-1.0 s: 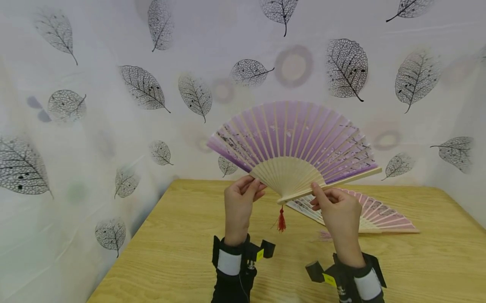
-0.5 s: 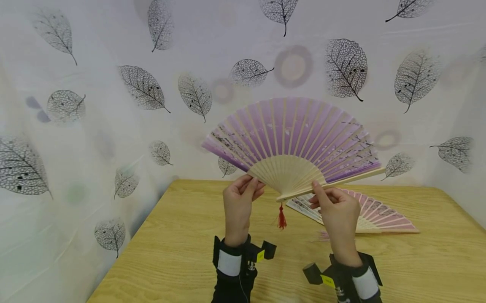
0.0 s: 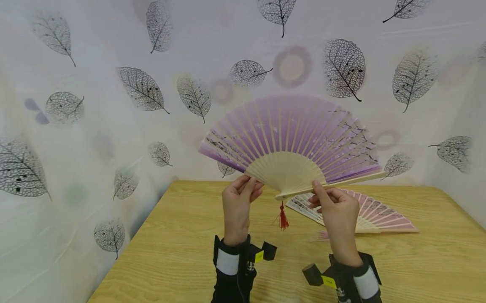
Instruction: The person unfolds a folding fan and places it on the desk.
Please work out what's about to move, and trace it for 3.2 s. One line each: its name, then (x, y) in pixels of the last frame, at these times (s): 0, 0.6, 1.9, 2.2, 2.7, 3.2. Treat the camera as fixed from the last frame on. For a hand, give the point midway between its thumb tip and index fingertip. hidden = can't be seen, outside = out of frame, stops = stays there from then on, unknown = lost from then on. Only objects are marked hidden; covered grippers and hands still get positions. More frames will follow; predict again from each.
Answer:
purple folding fan with red tassel: (289, 146) (286, 143) (262, 150) (225, 178) (225, 203) (227, 206)
left hand: (255, 175) (252, 174) (230, 179) (204, 196) (203, 217) (202, 221)
right hand: (314, 188) (312, 187) (289, 190) (252, 203) (246, 216) (245, 221)

